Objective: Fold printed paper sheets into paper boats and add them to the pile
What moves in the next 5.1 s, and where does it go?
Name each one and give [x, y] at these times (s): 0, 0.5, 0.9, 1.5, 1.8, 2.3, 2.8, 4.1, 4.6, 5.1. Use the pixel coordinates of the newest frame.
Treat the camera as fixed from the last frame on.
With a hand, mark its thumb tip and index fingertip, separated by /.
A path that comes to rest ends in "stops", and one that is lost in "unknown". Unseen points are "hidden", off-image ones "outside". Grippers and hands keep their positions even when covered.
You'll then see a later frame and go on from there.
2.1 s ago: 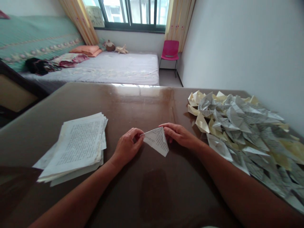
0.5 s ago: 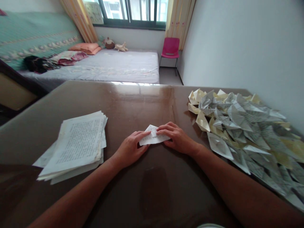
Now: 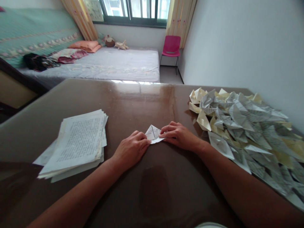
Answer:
left hand: [150, 145]/[151, 144] [148, 138]/[146, 139] [146, 135]/[145, 134] [149, 138]/[152, 132] [152, 145]/[152, 140] [151, 144]/[152, 140] [148, 137]/[147, 138] [157, 152]/[158, 140] [147, 146]/[144, 142] [147, 141]/[141, 147]
right hand: [164, 140]/[160, 139] [162, 133]/[164, 134] [161, 132]/[165, 133] [161, 134]/[165, 136] [162, 143]/[164, 137] [165, 139]/[164, 138] [163, 134]/[164, 135] [167, 146]/[162, 138] [170, 138]/[168, 137] [162, 139]/[165, 135]

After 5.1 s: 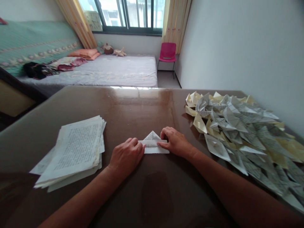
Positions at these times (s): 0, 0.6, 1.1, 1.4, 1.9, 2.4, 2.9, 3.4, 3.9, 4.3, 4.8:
folded white printed paper sheet: [152, 142] [152, 148] [152, 135] [153, 140] [153, 137] [153, 137] [153, 137] [154, 137] [155, 136] [154, 137] [160, 137]
left hand: [145, 146]/[139, 152] [150, 144]/[149, 146] [144, 140]/[144, 130] [145, 147]/[148, 144] [144, 144]/[141, 148] [144, 141]/[140, 145] [143, 141]/[139, 144] [146, 145]/[153, 137] [150, 151]/[158, 142] [147, 150]/[153, 144] [159, 141]/[160, 138]
right hand: [159, 143]/[163, 139] [154, 143]/[154, 133] [159, 137]/[158, 135] [162, 143]/[158, 141] [163, 137]/[163, 139] [164, 136]/[164, 134] [164, 135]/[166, 134] [164, 136]/[165, 134] [167, 150]/[161, 140] [166, 137]/[167, 134] [167, 138]/[166, 138]

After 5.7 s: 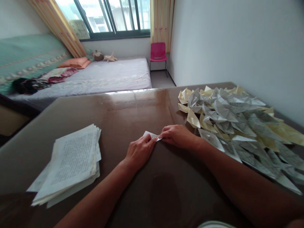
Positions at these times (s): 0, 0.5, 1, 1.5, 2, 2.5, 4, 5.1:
folded white printed paper sheet: [152, 136] [151, 136] [156, 138] [150, 147] [155, 153] [157, 155] [156, 129] [155, 140]
left hand: [155, 143]/[156, 141] [156, 143]/[159, 138] [155, 139]/[156, 131] [156, 142]/[155, 137] [157, 147]/[151, 143] [156, 147]/[152, 145] [156, 136]/[153, 134] [157, 144]/[154, 140]
right hand: [164, 140]/[160, 140] [164, 141]/[161, 140] [161, 135]/[164, 136] [162, 136]/[162, 136] [161, 137]/[161, 137] [161, 138]/[161, 138] [154, 142]/[153, 143] [161, 135]/[157, 134]

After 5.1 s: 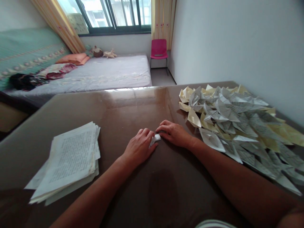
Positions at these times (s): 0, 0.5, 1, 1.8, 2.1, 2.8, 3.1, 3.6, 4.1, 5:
folded white printed paper sheet: [155, 139] [156, 137] [152, 140] [153, 139] [154, 142] [155, 137] [153, 136] [151, 138] [149, 130] [153, 120]
left hand: [157, 143]/[154, 139] [157, 139]/[154, 138] [152, 135]/[152, 136] [154, 139]/[153, 139] [156, 144]/[154, 140] [152, 141]/[152, 141] [152, 137]/[152, 137] [152, 137]/[152, 138] [148, 131]/[147, 124] [143, 126]/[141, 124]
right hand: [161, 134]/[157, 133] [163, 135]/[161, 133] [163, 141]/[157, 136] [159, 137]/[157, 134] [161, 139]/[159, 140] [159, 136]/[156, 137] [158, 137]/[155, 135] [158, 136]/[157, 138] [161, 133]/[162, 137] [160, 125]/[165, 132]

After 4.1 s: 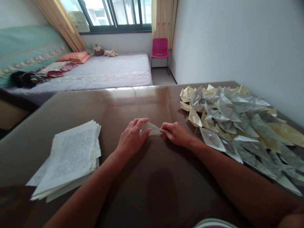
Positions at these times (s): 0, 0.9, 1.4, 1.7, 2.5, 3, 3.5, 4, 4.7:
folded white printed paper sheet: [150, 129] [154, 118] [150, 127] [154, 135] [157, 137] [155, 135] [155, 137] [158, 139] [155, 140]
left hand: [149, 130]/[148, 123] [144, 125]/[142, 123] [149, 128]/[150, 119] [150, 129]/[152, 123] [156, 139]/[155, 123] [154, 135]/[152, 120] [147, 138]/[150, 135] [151, 141]/[154, 140] [151, 137]/[150, 135]
right hand: [162, 132]/[163, 136] [161, 124]/[166, 131] [156, 137]/[162, 144] [156, 130]/[161, 135] [157, 142]/[154, 133] [158, 135]/[154, 128] [164, 136]/[159, 134] [167, 142]/[159, 133] [161, 139]/[157, 136]

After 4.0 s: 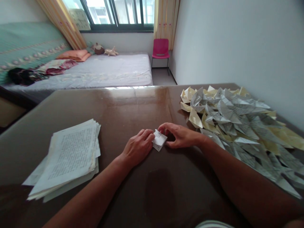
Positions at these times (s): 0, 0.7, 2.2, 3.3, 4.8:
left hand: [152, 141]/[154, 140] [151, 137]/[150, 135] [146, 144]/[146, 147] [150, 144]/[148, 145] [147, 143]/[145, 143]
right hand: [167, 142]/[160, 133] [162, 140]/[158, 136] [165, 144]/[160, 135] [159, 140]/[151, 134] [160, 135]/[161, 136]

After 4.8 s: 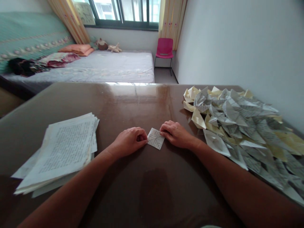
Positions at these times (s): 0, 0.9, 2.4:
folded white printed paper sheet: [156, 139] [156, 140] [154, 127]
left hand: [147, 140]/[145, 141] [150, 139]/[152, 141] [150, 131]/[149, 125]

